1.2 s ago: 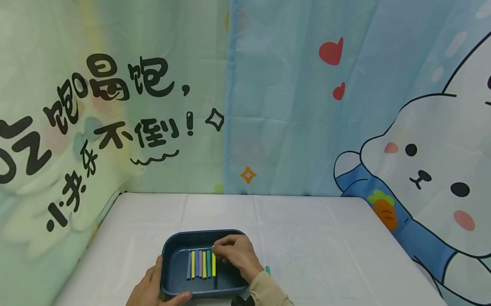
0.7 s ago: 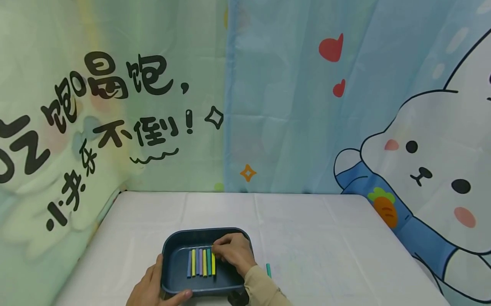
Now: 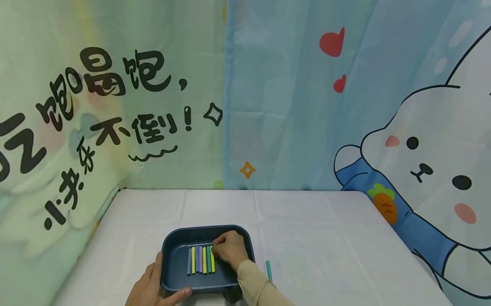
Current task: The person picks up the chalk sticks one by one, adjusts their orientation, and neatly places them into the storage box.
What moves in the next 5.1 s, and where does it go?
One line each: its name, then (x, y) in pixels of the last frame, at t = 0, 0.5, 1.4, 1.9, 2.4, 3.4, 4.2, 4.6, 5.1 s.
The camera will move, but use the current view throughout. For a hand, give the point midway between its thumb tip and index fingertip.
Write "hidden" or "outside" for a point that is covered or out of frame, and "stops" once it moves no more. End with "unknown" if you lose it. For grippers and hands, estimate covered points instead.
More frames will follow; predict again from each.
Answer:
right hand: (231, 242) (229, 237) (247, 228) (269, 225) (280, 230) (285, 248) stops

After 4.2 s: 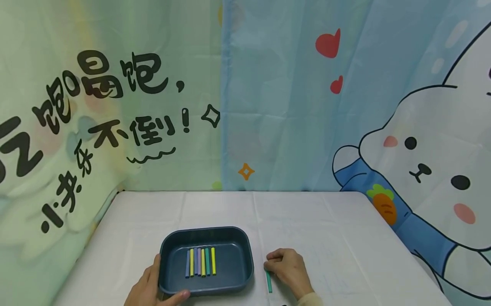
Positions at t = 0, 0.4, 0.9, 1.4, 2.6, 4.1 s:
green chalk stick: (269, 280) (270, 279) (269, 276) (267, 272) (235, 244) (218, 264)
right hand: (282, 255) (282, 255) (282, 251) (281, 245) (251, 222) (235, 241)

